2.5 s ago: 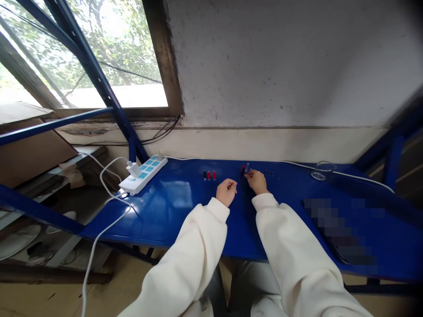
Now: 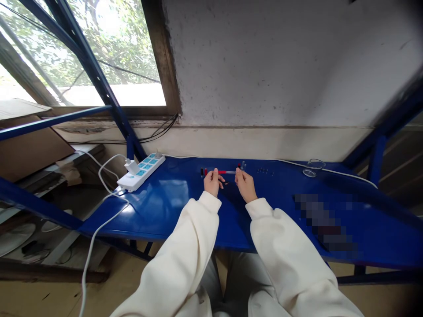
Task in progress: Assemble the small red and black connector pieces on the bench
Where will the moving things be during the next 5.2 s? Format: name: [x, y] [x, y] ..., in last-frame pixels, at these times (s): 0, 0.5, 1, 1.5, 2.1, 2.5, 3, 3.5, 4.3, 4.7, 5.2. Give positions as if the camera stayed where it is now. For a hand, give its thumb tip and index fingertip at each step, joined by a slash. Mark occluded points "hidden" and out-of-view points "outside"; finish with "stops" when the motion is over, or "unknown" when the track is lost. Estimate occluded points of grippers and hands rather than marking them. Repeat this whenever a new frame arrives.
small red connector piece: [225, 173] [225, 176] [228, 179] [230, 179] [239, 177] [242, 174] [239, 170] stops
left hand: [217, 168]/[219, 176] [223, 170]/[224, 176] [225, 173]/[226, 173] [227, 174]/[228, 174] [227, 179]/[228, 178] [236, 186]/[236, 189] stops
right hand: [239, 170]/[238, 181] [229, 174]/[227, 176] [225, 181]/[225, 182] [224, 182]/[226, 185] [237, 179]/[239, 180] [241, 175]/[243, 177] [238, 174]/[240, 175] [238, 174]/[242, 177] [240, 173]/[245, 175] stops

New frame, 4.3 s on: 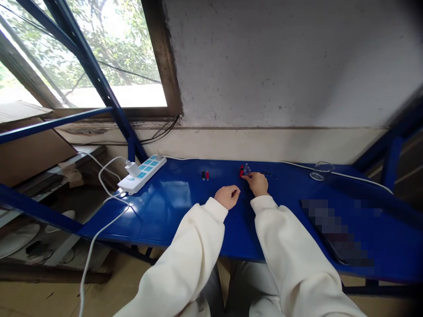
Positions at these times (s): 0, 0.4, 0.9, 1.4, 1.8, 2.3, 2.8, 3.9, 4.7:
small red connector piece: [208, 175] [208, 175] [208, 175] [215, 177] [221, 179] [230, 181] [229, 179] [228, 183] [245, 179]
left hand: [238, 192]/[241, 193] [238, 192]/[240, 194] [238, 192]/[240, 194] [215, 180]/[209, 167] [212, 178]/[208, 169] [228, 178]/[228, 179] [223, 174]/[225, 177] [226, 176]/[223, 182] [228, 182]/[229, 185]
right hand: [243, 176]/[248, 178] [244, 177]/[248, 178] [245, 177]/[248, 178] [245, 178]/[249, 178] [246, 182]/[251, 182] [236, 176]/[235, 185] [236, 177]/[236, 187] [226, 186]/[228, 188] [244, 182]/[245, 183]

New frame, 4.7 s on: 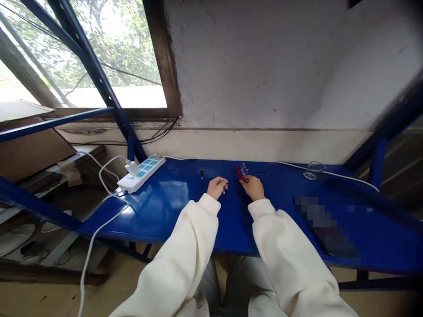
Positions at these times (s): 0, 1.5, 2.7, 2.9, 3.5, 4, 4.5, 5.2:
small black connector piece: [202, 173] [202, 173] [221, 174] stops
left hand: [226, 181]/[227, 183] [209, 174]/[196, 169] [224, 174]/[223, 174] [224, 174]/[224, 173] [223, 174]/[223, 172] [221, 173]/[220, 172] stops
right hand: [241, 181]/[242, 182] [242, 178]/[245, 181] [229, 177]/[227, 184] [229, 177]/[228, 185] [230, 177]/[227, 181] [228, 178]/[226, 179] [226, 178]/[226, 178] [226, 182]/[224, 179]

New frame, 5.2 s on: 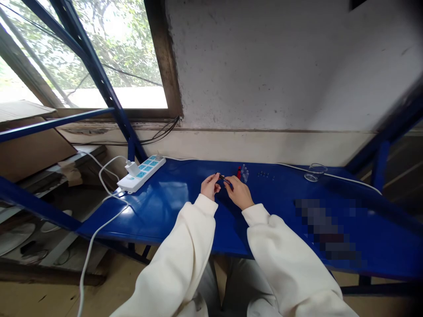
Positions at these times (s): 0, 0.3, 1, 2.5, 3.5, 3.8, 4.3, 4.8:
small black connector piece: [221, 177] [217, 179] [236, 179] [226, 181] [227, 181] [228, 180] stops
left hand: [220, 174]/[219, 175] [223, 176]/[221, 176] [240, 182]/[239, 182] [229, 180]/[231, 178] [229, 181]/[227, 179] stops
right hand: [226, 183]/[224, 180] [228, 186]/[227, 185] [245, 184]/[246, 185] [239, 186]/[240, 187] [235, 189]/[236, 189] [236, 189]/[237, 189] [234, 186]/[234, 188] [234, 186]/[234, 188]

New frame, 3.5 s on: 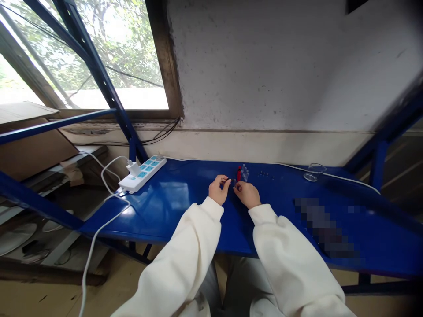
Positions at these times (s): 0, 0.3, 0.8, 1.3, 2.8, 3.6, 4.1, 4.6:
small black connector piece: [227, 180] [228, 180] [230, 181] [230, 182] [197, 174] stops
left hand: [229, 181]/[228, 179] [230, 181]/[228, 179] [230, 182]/[228, 180] [230, 182]/[229, 181] [200, 179]/[197, 179] [203, 180]/[198, 181] [241, 185]/[240, 172] [239, 180]/[240, 177]
right hand: [235, 188]/[236, 189] [236, 188]/[237, 189] [234, 186]/[235, 187] [234, 185]/[234, 187] [239, 179]/[237, 175] [251, 179]/[252, 179] [248, 186]/[250, 184] [246, 183]/[249, 182]

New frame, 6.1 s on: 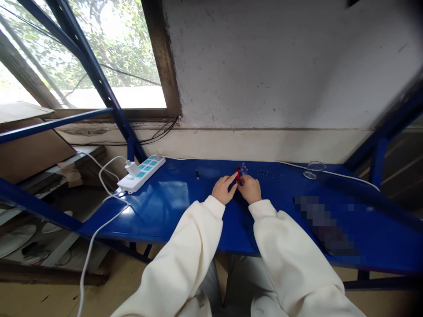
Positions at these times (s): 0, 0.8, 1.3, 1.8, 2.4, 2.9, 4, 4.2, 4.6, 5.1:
small red connector piece: [239, 172] [239, 172] [239, 172] [239, 172] [239, 172] [239, 172] [239, 172] [238, 171] [237, 174] [229, 178]
small red connector piece: [237, 179] [233, 180] [206, 170] [202, 174] stops
left hand: [236, 184]/[238, 173] [231, 181]/[232, 181] [205, 166]/[205, 166] [200, 170]/[201, 171] [199, 170]/[201, 171] [200, 170]/[201, 170] [236, 180]/[240, 169] [237, 175]/[238, 172] [234, 174]/[234, 174] [227, 180]/[226, 180]
right hand: [239, 182]/[240, 183] [239, 182]/[236, 179] [234, 181]/[233, 177] [235, 181]/[233, 177] [235, 181]/[233, 178] [235, 181]/[233, 178] [239, 183]/[241, 177] stops

